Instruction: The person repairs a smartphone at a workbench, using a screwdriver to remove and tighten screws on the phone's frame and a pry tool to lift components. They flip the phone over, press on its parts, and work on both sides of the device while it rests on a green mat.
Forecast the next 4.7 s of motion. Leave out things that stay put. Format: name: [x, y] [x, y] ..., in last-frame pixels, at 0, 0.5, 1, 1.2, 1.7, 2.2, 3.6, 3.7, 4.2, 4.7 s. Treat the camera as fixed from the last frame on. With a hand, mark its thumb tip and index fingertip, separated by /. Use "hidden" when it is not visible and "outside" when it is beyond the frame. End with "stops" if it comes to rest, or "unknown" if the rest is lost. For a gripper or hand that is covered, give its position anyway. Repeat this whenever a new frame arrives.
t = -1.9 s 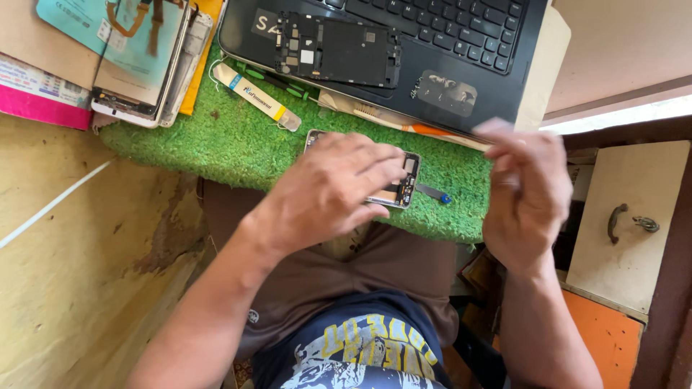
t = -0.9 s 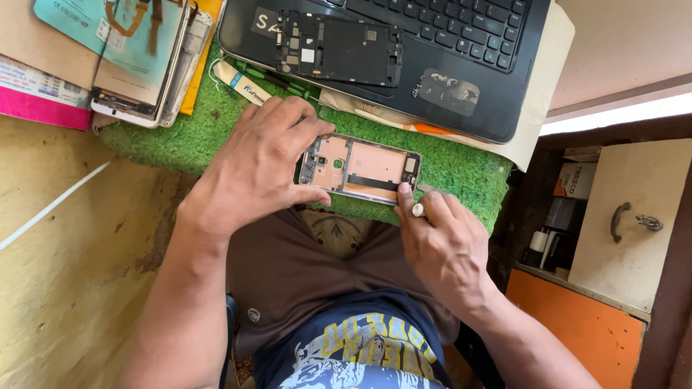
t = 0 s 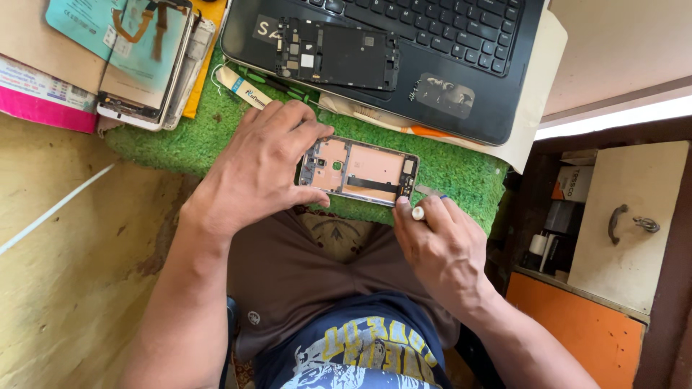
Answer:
black phone inner frame with circuit board: [337, 54] [337, 54] [337, 54] [337, 54] [337, 56] [326, 65] [394, 162] [387, 159] [372, 153] [385, 167]
red screwdriver with white cap: [417, 213] [420, 212] [458, 211] [481, 198] [493, 197] [496, 197] [464, 186] [462, 186] [490, 157] [499, 155]
left hand: [324, 207]/[328, 131] [325, 206]/[327, 130] [329, 171]/[315, 105] [260, 67]/[245, 40] [304, 94]/[290, 4] [302, 111]/outside [382, 225]/[357, 77] [370, 227]/[365, 96] [350, 206]/[340, 106] [368, 217]/[368, 122]
right hand: [400, 212]/[403, 202] [397, 210]/[402, 205] [412, 210]/[425, 206] [433, 197]/[445, 192] [449, 196]/[458, 188] [452, 197]/[460, 187] [457, 193]/[453, 204] [451, 190]/[453, 205] [457, 181]/[445, 168] [418, 221]/[444, 140]

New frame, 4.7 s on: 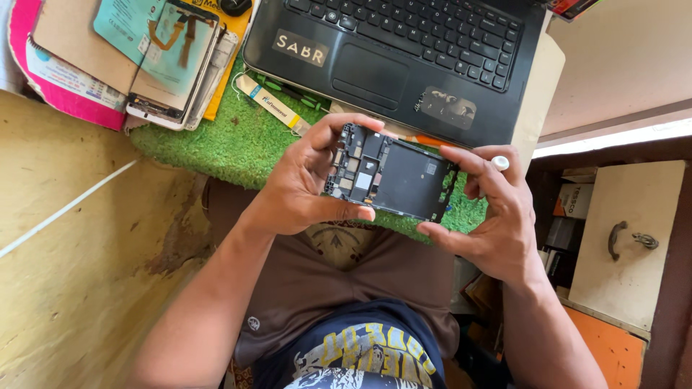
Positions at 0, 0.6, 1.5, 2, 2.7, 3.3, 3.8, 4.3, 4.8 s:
black phone inner frame with circuit board: [390, 173] [386, 152] [389, 154] [367, 175] [366, 175] [368, 177] [367, 177] [367, 177] [373, 180]
red screwdriver with white cap: [498, 164] [482, 147] [489, 159] [437, 202] [448, 166] [453, 165] [452, 166] [452, 166] [457, 167]
left hand: [372, 218]/[375, 129] [329, 147]/[332, 111] [339, 148]/[338, 120] [313, 172]/[316, 155] [318, 204]/[322, 122] [323, 202]/[329, 133] [323, 203]/[335, 133] [324, 202]/[334, 134] [334, 207]/[342, 135]
right hand: [420, 227]/[447, 149] [417, 199]/[442, 133] [445, 165]/[445, 146] [413, 215]/[404, 201] [397, 221]/[419, 154] [404, 223]/[421, 157] [406, 223]/[422, 158] [405, 222]/[419, 157] [415, 223]/[427, 159]

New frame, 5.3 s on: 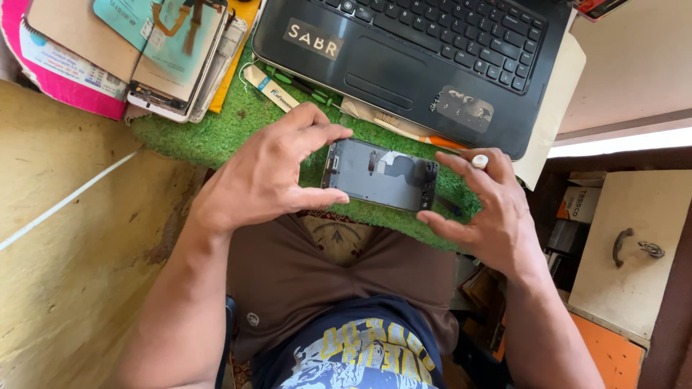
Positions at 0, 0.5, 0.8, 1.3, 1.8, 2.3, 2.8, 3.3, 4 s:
silver phone housing with copper-colored interior: [374, 179] [374, 179] [374, 179] [376, 178] [377, 175] [384, 178] [398, 186] [419, 205] [414, 189]
black phone inner frame with circuit board: [382, 175] [383, 176] [380, 176] [378, 175] [378, 173] [385, 178] [398, 186] [417, 208] [412, 188]
red screwdriver with white cap: [479, 162] [483, 159] [466, 164] [461, 166] [463, 163] [475, 165] [480, 159] [484, 174] [492, 160]
left hand: [345, 200]/[347, 130] [347, 202]/[351, 134] [337, 200]/[345, 132] [335, 203]/[344, 131] [348, 181]/[334, 131] [364, 171]/[356, 144] [380, 168]/[384, 158] [401, 192]/[408, 183] [389, 178]/[397, 170]
right hand: [421, 219]/[441, 154] [420, 224]/[446, 147] [412, 219]/[432, 154] [410, 218]/[430, 156] [409, 216]/[429, 154] [410, 216]/[438, 158] [417, 206]/[441, 155] [440, 200]/[442, 196] [473, 177]/[461, 181]

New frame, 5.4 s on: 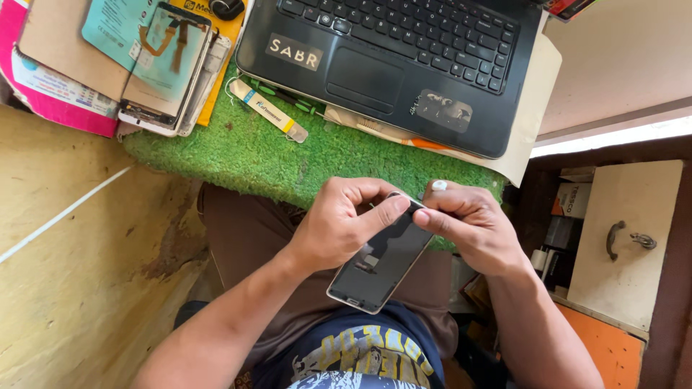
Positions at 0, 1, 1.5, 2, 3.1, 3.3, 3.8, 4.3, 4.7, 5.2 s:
silver phone housing with copper-colored interior: [384, 254] [398, 252] [390, 215] [377, 175] [355, 169] [371, 183] stops
black phone inner frame with circuit board: [384, 254] [398, 252] [390, 215] [377, 175] [355, 169] [371, 183] stops
red screwdriver with white cap: [439, 187] [435, 186] [440, 184] [448, 177] [520, 142] [506, 146] [481, 96] [439, 64] [438, 60] [488, 101]
left hand: [403, 205]/[408, 211] [397, 200]/[385, 214] [387, 185]/[376, 192] [372, 177]/[367, 155] [328, 151]/[335, 135] [352, 165]/[355, 146] [364, 212]/[367, 153] [367, 217]/[378, 155] stops
right hand: [415, 218]/[433, 227] [418, 213]/[432, 226] [422, 215]/[430, 224] [428, 201]/[435, 215] [504, 169]/[473, 149] [494, 175]/[460, 146] [444, 121]/[443, 110] [428, 105]/[426, 96] [427, 106]/[437, 97] [473, 146]/[474, 142]

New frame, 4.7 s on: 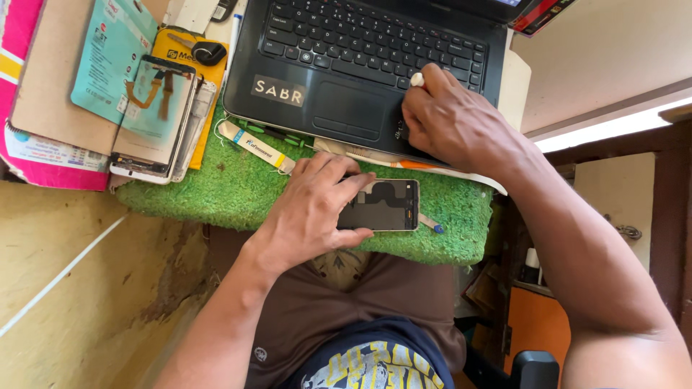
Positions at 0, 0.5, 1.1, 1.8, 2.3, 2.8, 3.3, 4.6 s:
silver phone housing with copper-colored interior: [365, 204] [365, 205] [353, 199] stops
black phone inner frame with circuit board: [367, 204] [367, 205] [355, 199] stops
red screwdriver with white cap: [416, 81] [467, 116] [455, 171] [441, 205] [448, 204] [449, 202] [434, 210] [462, 219]
left hand: [366, 237]/[371, 177] [364, 239]/[373, 177] [349, 231]/[359, 171] [359, 239]/[379, 197] [375, 229]/[390, 214] [374, 232]/[391, 218] [370, 235]/[392, 216] [372, 236]/[402, 222]
right hand: [410, 124]/[419, 116] [458, 160]/[459, 155] [429, 197]/[432, 185] [426, 233]/[422, 224] [438, 233]/[425, 221] [427, 230]/[425, 219] [415, 226]/[408, 216] [450, 224]/[498, 193]

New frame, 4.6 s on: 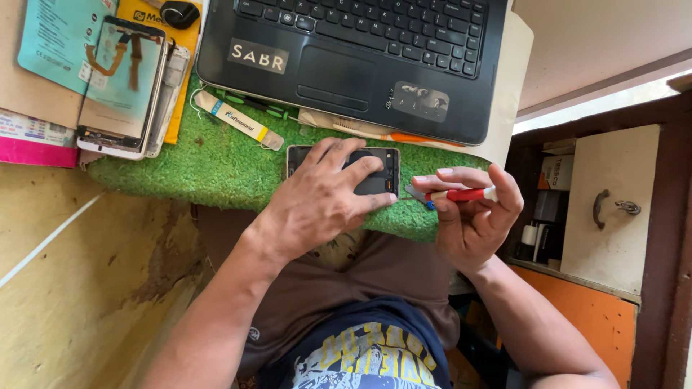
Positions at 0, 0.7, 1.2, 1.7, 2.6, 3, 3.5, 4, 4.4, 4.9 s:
red screwdriver with white cap: [456, 196] [449, 193] [444, 195] [424, 192] [415, 200] [416, 199] [418, 194] [419, 191] [438, 92] [399, 88]
left hand: [363, 214]/[394, 200] [363, 214]/[394, 200] [365, 214]/[391, 198] [366, 213]/[392, 198] [365, 211]/[382, 193] [365, 210]/[382, 193] [366, 208]/[383, 193] [367, 211]/[382, 193] [368, 211]/[378, 203] [370, 212]/[379, 205]
right hand: [444, 201]/[494, 167] [433, 198]/[472, 165] [423, 199]/[458, 168] [414, 189]/[420, 157] [408, 192]/[409, 178] [410, 192]/[415, 176] [421, 195]/[417, 176] [412, 192]/[416, 164] [418, 95]/[421, 88] [398, 92]/[400, 80]

